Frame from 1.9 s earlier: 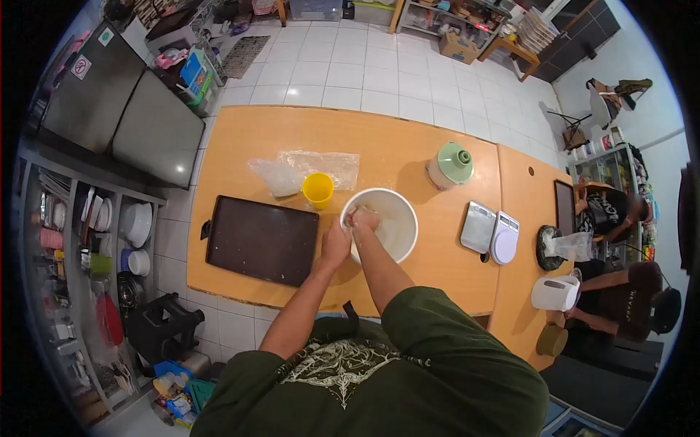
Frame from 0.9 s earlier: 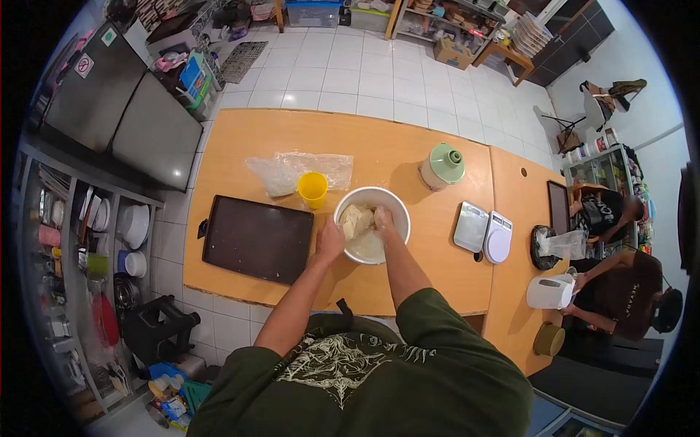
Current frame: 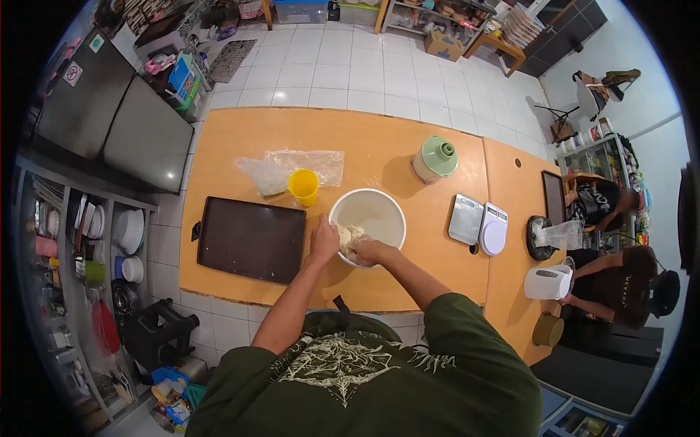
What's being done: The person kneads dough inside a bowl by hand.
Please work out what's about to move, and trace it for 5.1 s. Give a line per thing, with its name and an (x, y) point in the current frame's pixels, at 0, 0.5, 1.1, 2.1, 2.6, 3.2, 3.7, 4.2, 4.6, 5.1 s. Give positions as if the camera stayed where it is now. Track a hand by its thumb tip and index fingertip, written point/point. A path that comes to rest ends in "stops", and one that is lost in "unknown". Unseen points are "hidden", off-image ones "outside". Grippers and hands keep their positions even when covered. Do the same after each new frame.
lump of pale dough: (351, 239) (356, 230) (356, 223) (352, 236) (353, 237) (354, 230) (357, 229) (355, 234) stops
right hand: (351, 253)/(354, 250) (334, 229)/(338, 228) (379, 193)/(369, 196) (355, 250)/(357, 243) (342, 228)/(346, 231) (374, 195)/(368, 197) (367, 201)/(370, 201) (356, 222)/(359, 220) (352, 228)/(351, 222) (341, 237)/(346, 228)

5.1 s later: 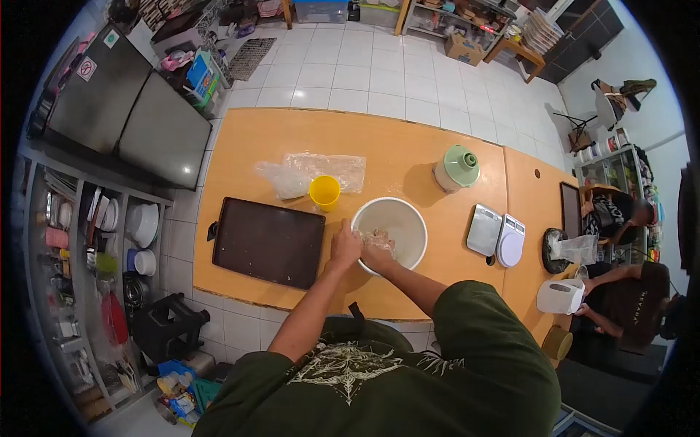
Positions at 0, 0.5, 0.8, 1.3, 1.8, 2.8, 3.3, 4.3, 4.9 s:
lump of pale dough: (374, 243) (373, 234) (373, 242) (375, 243) (372, 242) (369, 236) (372, 238) (370, 231) (370, 225)
left hand: (355, 228)/(348, 223) (355, 229)/(352, 223) (356, 227)/(352, 222) (356, 227)/(351, 225) (353, 225)/(348, 224) (354, 226)/(350, 224) (354, 226)/(346, 228) (348, 211)/(345, 218) (355, 232)/(350, 233)
right hand: (361, 245)/(365, 235) (363, 225)/(367, 221) (369, 217)/(373, 218) (392, 232)/(395, 231) (382, 234)/(379, 239) (374, 210)/(379, 208) (382, 228)/(390, 225) (378, 214)/(371, 220) (356, 219)/(362, 213)

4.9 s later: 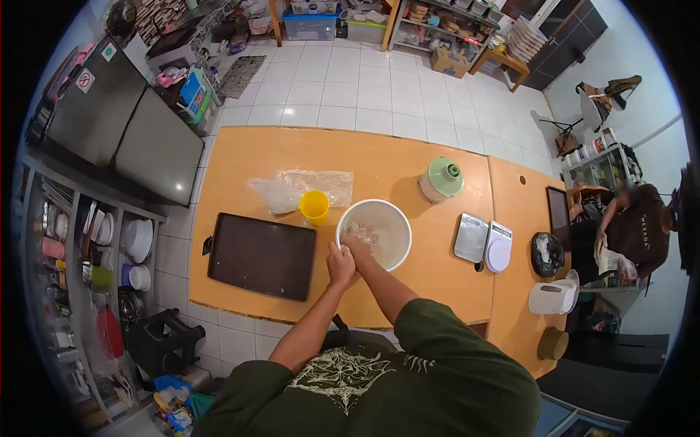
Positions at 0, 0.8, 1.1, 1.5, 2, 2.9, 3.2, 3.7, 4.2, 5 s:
lump of pale dough: (359, 237) (353, 236) (347, 237) (350, 238) (349, 237) (350, 243) (352, 243) (350, 250) (351, 254) (356, 243)
left hand: (344, 244)/(340, 245) (341, 248)/(336, 247) (332, 240)/(325, 241) (327, 219)/(326, 226) (326, 218)/(324, 227) (330, 220)/(327, 228) (331, 221)/(328, 228) (327, 220)/(324, 228) (332, 221)/(328, 229) (333, 221)/(328, 229)
right hand: (345, 231)/(351, 226) (353, 212)/(352, 213) (359, 238)/(365, 236) (359, 224)/(356, 227) (342, 219)/(346, 217) (351, 229)/(353, 231) (358, 220)/(363, 219) (343, 246)/(344, 240) (347, 260)/(352, 256) (359, 235)/(367, 233)

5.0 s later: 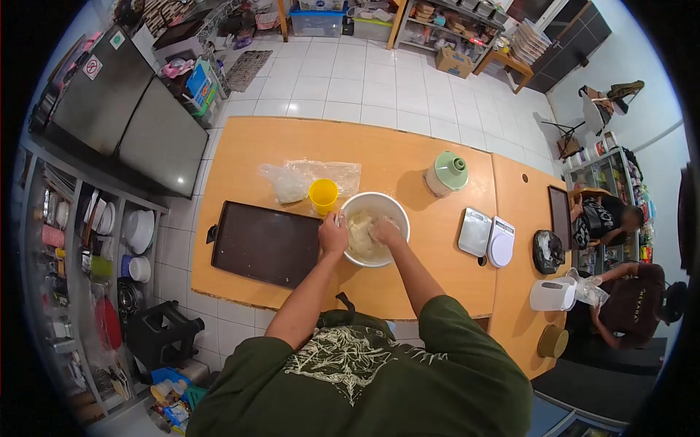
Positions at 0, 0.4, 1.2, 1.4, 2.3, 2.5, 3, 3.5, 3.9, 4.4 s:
lump of pale dough: (362, 234) (360, 239) (365, 245) (364, 242) (375, 220) (374, 226) (359, 238) (359, 234) stops
right hand: (366, 226)/(373, 224) (349, 230)/(356, 225) (358, 236)/(360, 229) (360, 236)/(364, 221) (376, 225)/(374, 206) (376, 238)/(375, 216) (359, 224)/(351, 233) (362, 253)/(356, 234) (352, 238)/(357, 217) (351, 236)/(359, 230)

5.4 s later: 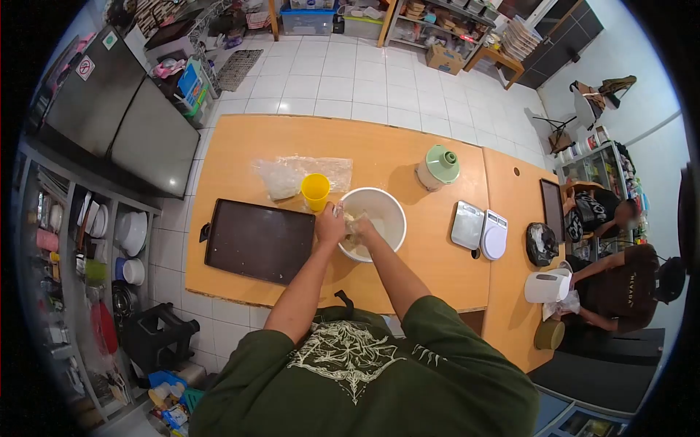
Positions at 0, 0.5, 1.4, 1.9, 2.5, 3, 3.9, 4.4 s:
right hand: (341, 223)/(345, 225) (344, 224)/(353, 209) (347, 229)/(353, 224) (359, 242)/(355, 236) (348, 236)/(352, 227) (344, 234)/(353, 224) (349, 232)/(350, 210) (357, 227)/(360, 212)

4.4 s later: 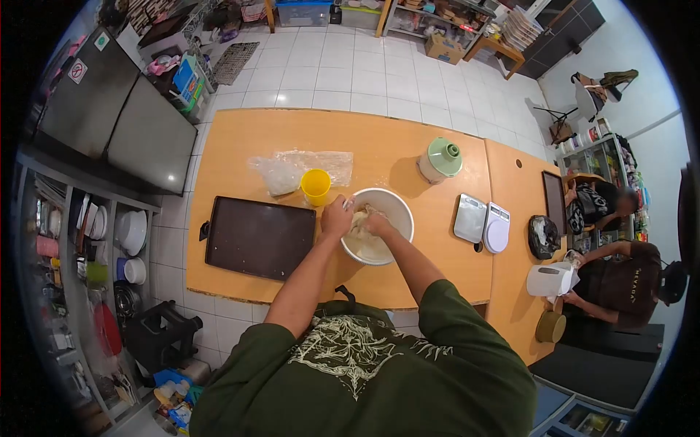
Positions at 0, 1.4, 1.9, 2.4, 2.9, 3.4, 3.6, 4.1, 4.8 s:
lump of pale dough: (362, 225) (373, 225) (360, 239) (387, 224) (381, 242) (368, 246) (362, 240) (365, 222) (381, 226)
right hand: (359, 222)/(362, 206) (370, 226)/(376, 208) (364, 247)/(359, 238) (384, 227)/(383, 220) (374, 234)/(377, 227) (359, 233)/(361, 238) (357, 226)/(357, 233) (373, 202)/(363, 207) (368, 221)/(372, 215)

